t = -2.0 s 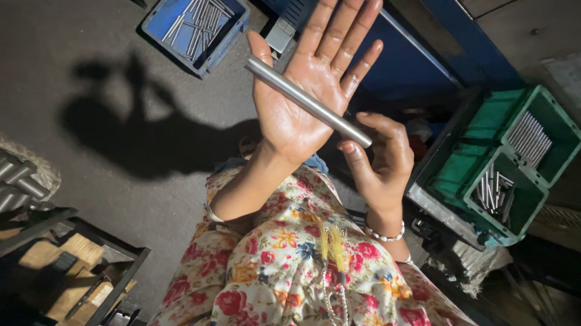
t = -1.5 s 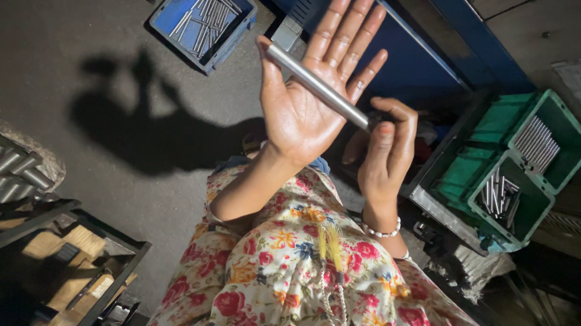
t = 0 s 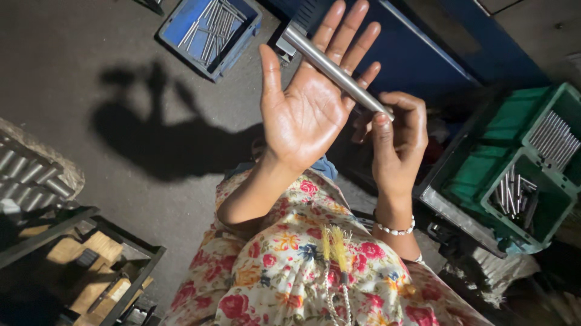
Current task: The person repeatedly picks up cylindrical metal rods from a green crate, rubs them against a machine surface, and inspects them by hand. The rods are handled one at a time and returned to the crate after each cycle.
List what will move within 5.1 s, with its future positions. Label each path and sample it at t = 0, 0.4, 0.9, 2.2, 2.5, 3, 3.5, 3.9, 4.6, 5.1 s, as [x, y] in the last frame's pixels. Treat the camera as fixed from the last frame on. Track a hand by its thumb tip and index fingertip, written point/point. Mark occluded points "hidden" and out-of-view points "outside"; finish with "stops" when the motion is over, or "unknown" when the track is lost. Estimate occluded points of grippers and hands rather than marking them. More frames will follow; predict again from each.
shiny cylindrical metal rod: [338, 74] [353, 77] [327, 97] [300, 91] [304, 81] [308, 67] hidden hidden [440, 44] outside
left hand: [258, 42]/[342, 4] [268, 50]/[356, 20] [250, 50]/[332, 10] [244, 53]/[310, 7] [259, 51]/[322, 9] [278, 56]/[331, 24] [318, 52]/[364, 39] [328, 44]/[347, 36] [403, 52]/[400, 43] outside
right hand: [378, 111]/[384, 100] [419, 107]/[387, 113] [366, 130]/[376, 124] [277, 115]/[307, 28] [248, 191]/[250, 90] [291, 88]/[309, 8] [334, 62]/[370, 13] [347, 65]/[364, 29] [484, 24]/[507, 14] [512, 5]/[518, 14]

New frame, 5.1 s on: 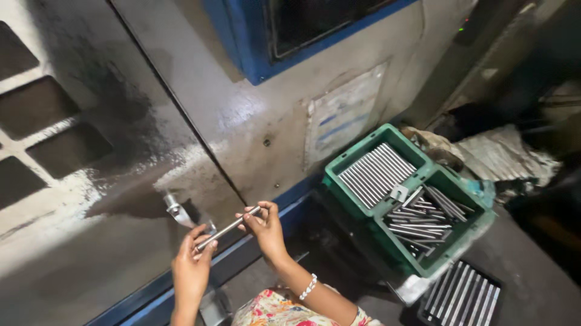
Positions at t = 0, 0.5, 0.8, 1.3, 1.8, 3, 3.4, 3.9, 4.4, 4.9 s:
shiny cylindrical metal rod: [228, 228] [205, 241] [217, 222] [184, 198] [187, 199] [197, 206] [187, 194] [189, 204] [198, 215] [196, 211]
left hand: [214, 246]/[204, 230] [189, 253]/[181, 241] [192, 242]/[180, 227] [156, 220]/[145, 217] [155, 222]/[151, 227] [158, 233]/[158, 235] [154, 217]/[156, 224] [149, 231]/[160, 227] [166, 238]/[169, 229] [165, 231]/[165, 225]
right hand: [247, 218]/[257, 205] [224, 232]/[231, 222] [244, 211]/[248, 196] [217, 178]/[219, 165] [221, 176]/[235, 172] [229, 181]/[251, 179] [224, 171]/[238, 170] [228, 182]/[238, 177] [231, 192]/[235, 181] [225, 186]/[228, 181]

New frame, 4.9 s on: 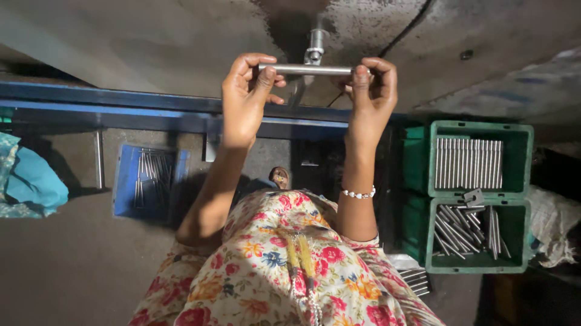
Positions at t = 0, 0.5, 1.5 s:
shiny cylindrical metal rod: [312, 70] [308, 76] [308, 83]
left hand: [272, 68]/[274, 60] [278, 76]/[273, 71] [271, 85]/[270, 80]
right hand: [360, 67]/[364, 64] [362, 68]/[362, 72] [352, 76]/[353, 72]

